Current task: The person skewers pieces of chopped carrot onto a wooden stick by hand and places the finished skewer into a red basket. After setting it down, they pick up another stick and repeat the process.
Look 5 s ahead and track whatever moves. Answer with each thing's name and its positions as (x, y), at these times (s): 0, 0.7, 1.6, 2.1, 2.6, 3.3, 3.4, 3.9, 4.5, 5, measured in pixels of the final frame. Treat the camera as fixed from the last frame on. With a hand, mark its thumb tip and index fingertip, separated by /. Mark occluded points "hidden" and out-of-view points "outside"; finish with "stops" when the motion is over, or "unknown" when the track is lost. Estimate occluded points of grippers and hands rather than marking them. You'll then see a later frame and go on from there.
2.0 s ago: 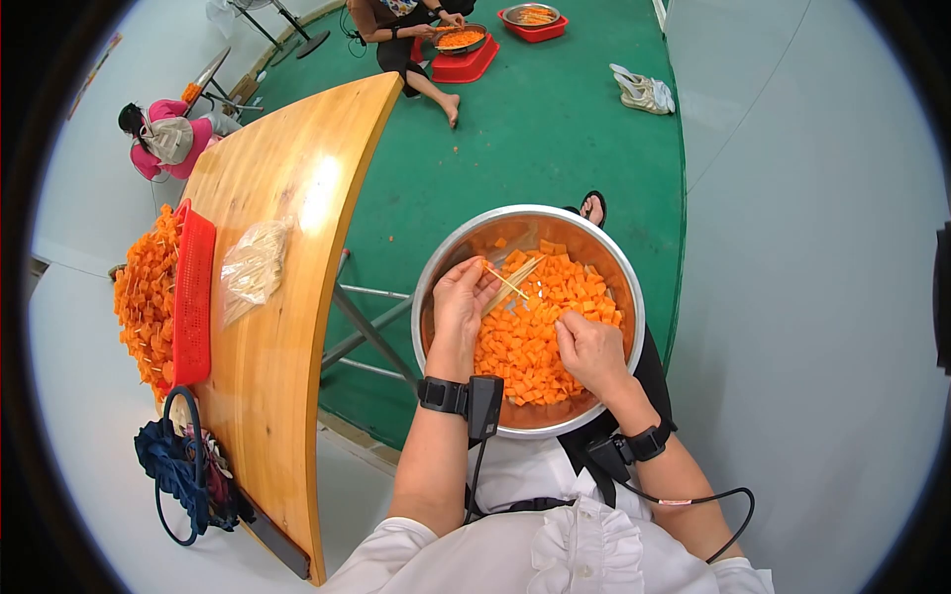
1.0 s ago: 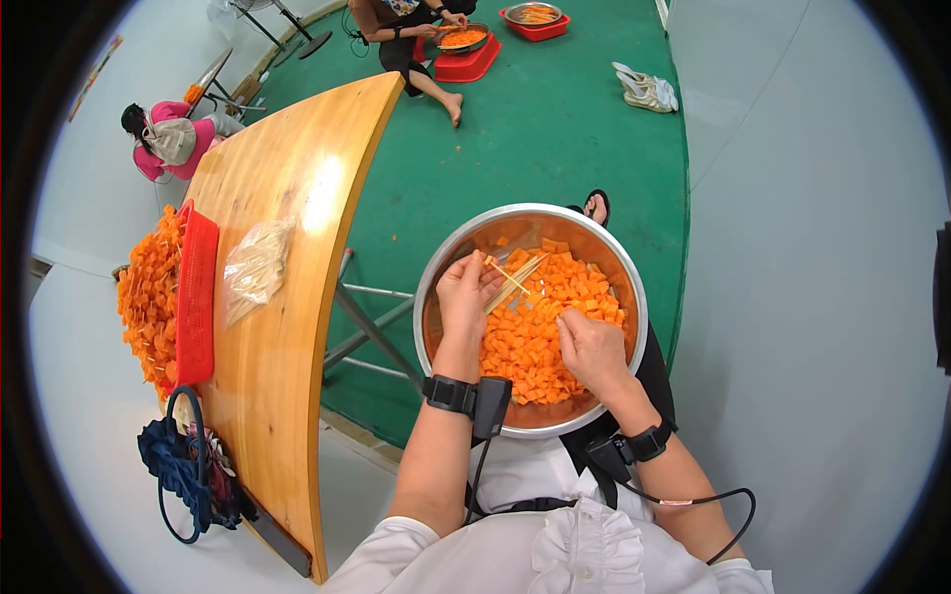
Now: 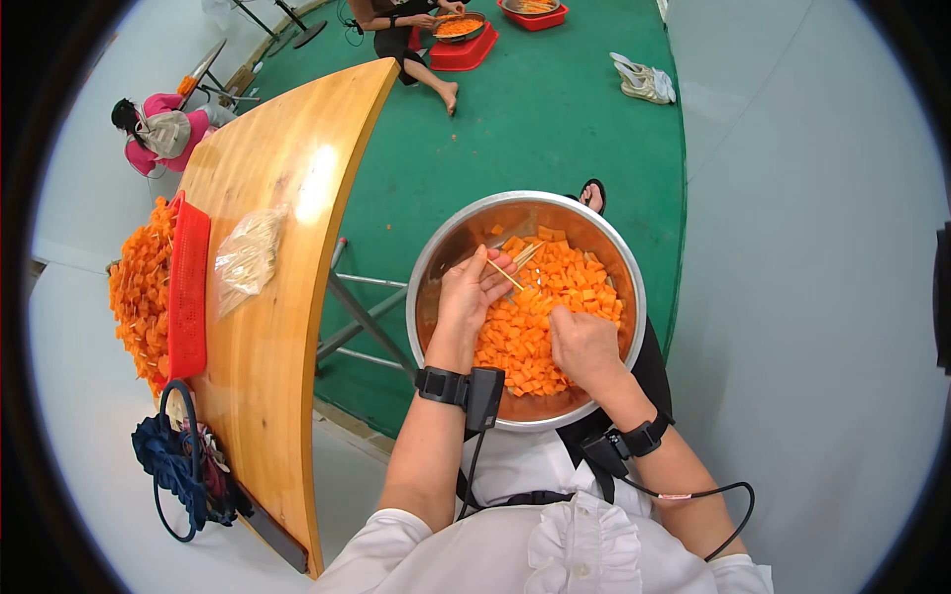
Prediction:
wooden skewer with carrot pieces: (526, 293) (529, 280) (543, 267) (532, 273) (523, 286) (525, 288) (526, 287) (535, 280) stops
carrot piece: (489, 255) (528, 279) hidden hidden hidden hidden hidden hidden hidden hidden
carrot piece: hidden hidden hidden (488, 258) (480, 253) (486, 254) (488, 255) (519, 267) hidden hidden
left hand: (481, 245)/(495, 253) (519, 266)/(536, 267) (501, 304)/(504, 297) (489, 260)/(485, 250) (482, 259)/(479, 249) (483, 261)/(482, 249) (485, 262)/(485, 249) (507, 269)/(508, 253) (472, 262)/(475, 250) (490, 277)/(495, 272)
right hand: (551, 321)/(561, 327) (549, 307)/(557, 313) (569, 298)/(574, 310) (564, 304)/(569, 314) (555, 314)/(564, 324) (554, 316)/(563, 326) (554, 315)/(562, 325) (558, 305)/(566, 316) stops

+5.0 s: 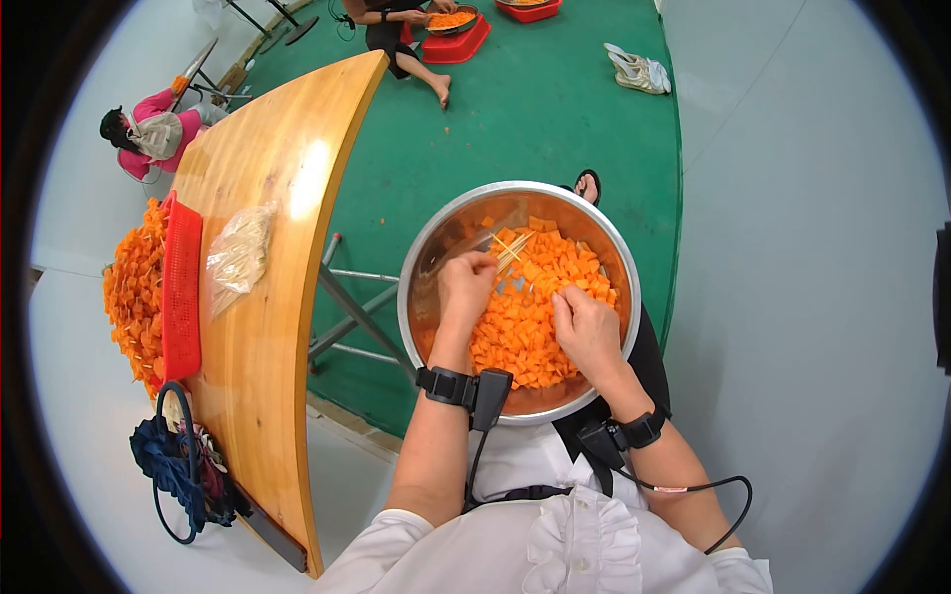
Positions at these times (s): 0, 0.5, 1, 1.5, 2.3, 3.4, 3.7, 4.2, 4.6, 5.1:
wooden skewer with carrot pieces: (530, 267) (534, 260) (516, 272) (514, 271) (512, 273) (515, 264) (515, 265) (534, 255) (537, 261) (535, 264)
carrot piece: hidden hidden (464, 234) (467, 236) (470, 241) (507, 254) (506, 256) hidden hidden hidden
left hand: (483, 269)/(488, 263) (484, 305)/(488, 300) (454, 235)/(463, 231) (458, 236)/(466, 230) (460, 238)/(467, 233) (494, 248)/(504, 244) (493, 249)/(504, 244) (479, 260)/(479, 254) (500, 290)/(508, 282) (508, 292)/(512, 290)

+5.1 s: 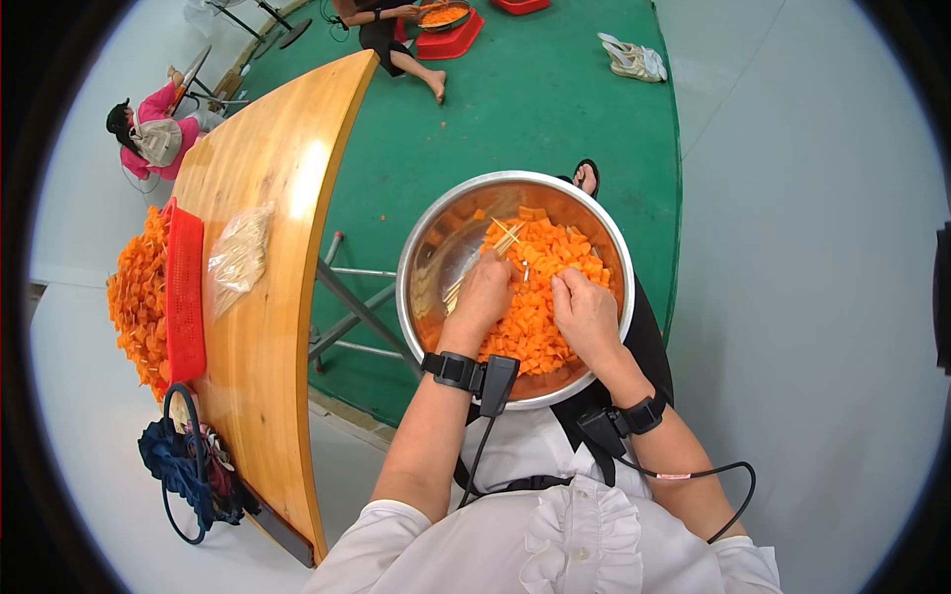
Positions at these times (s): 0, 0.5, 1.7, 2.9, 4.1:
wooden skewer with carrot pieces: (530, 252) (522, 259) (517, 267) (520, 267) (523, 277)
carrot piece: hidden (466, 235) (474, 237) (481, 242) (486, 242)
left hand: (506, 282)/(510, 280) (465, 236)/(461, 229) (470, 244)/(468, 233) (475, 249)/(475, 238) (480, 251)/(482, 239)
right hand: (556, 280)/(561, 288) (556, 288)/(563, 299) (549, 295)/(559, 306) (555, 292)/(562, 301) (548, 294)/(547, 306)

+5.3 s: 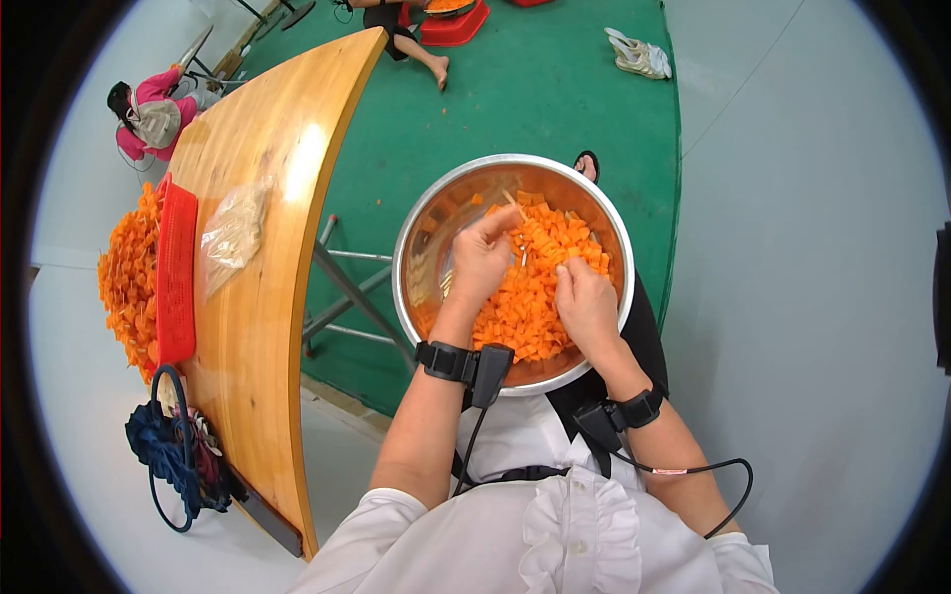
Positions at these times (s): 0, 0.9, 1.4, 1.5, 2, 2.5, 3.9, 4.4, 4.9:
wooden skewer with carrot pieces: (538, 235) (534, 236) (535, 237) (531, 240) (528, 246) (518, 258) (525, 259) (528, 255) (544, 226)
left hand: (499, 232)/(509, 209) (497, 262)/(501, 256) (506, 269)/(500, 269) (508, 271)/(501, 268) (484, 244)/(480, 233) (475, 235)/(473, 227) (482, 236)/(485, 224) (490, 242)/(498, 227) (493, 244)/(494, 229)
right hand: (560, 268)/(566, 279) (559, 268)/(563, 281) (559, 269)/(563, 281) (559, 269)/(563, 281) (557, 276)/(562, 288) (548, 285)/(557, 295) (550, 287)/(558, 294) (552, 282)/(559, 290) (568, 260)/(575, 269)

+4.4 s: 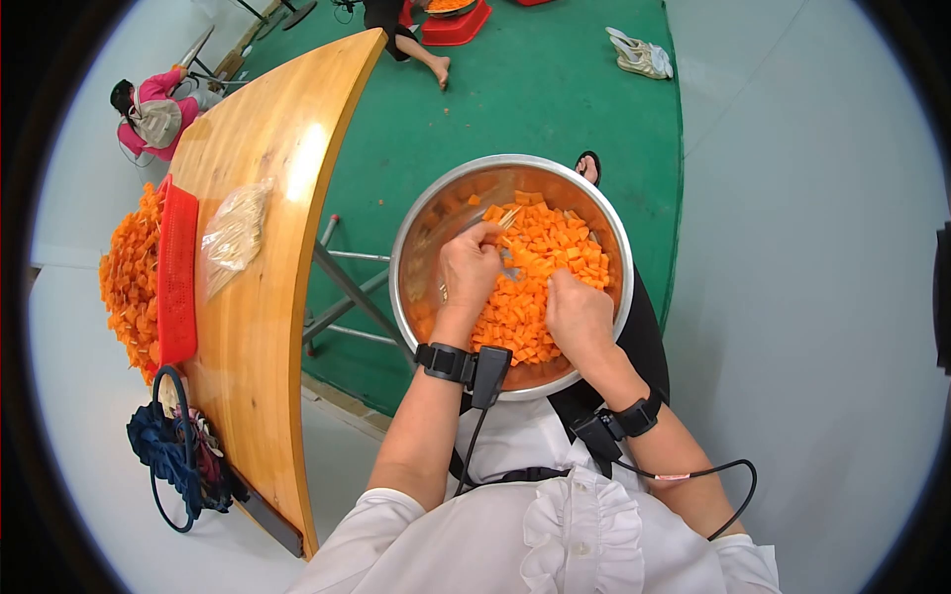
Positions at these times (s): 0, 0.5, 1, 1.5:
wooden skewer with carrot pieces: (528, 257) (544, 229) (539, 234) (537, 237)
left hand: (490, 244)/(498, 229) (493, 246)/(494, 231) (512, 264)/(510, 253) (493, 248)/(494, 238)
right hand: (552, 285)/(559, 293) (568, 263)/(575, 272) (565, 266)/(572, 277) (565, 269)/(571, 280)

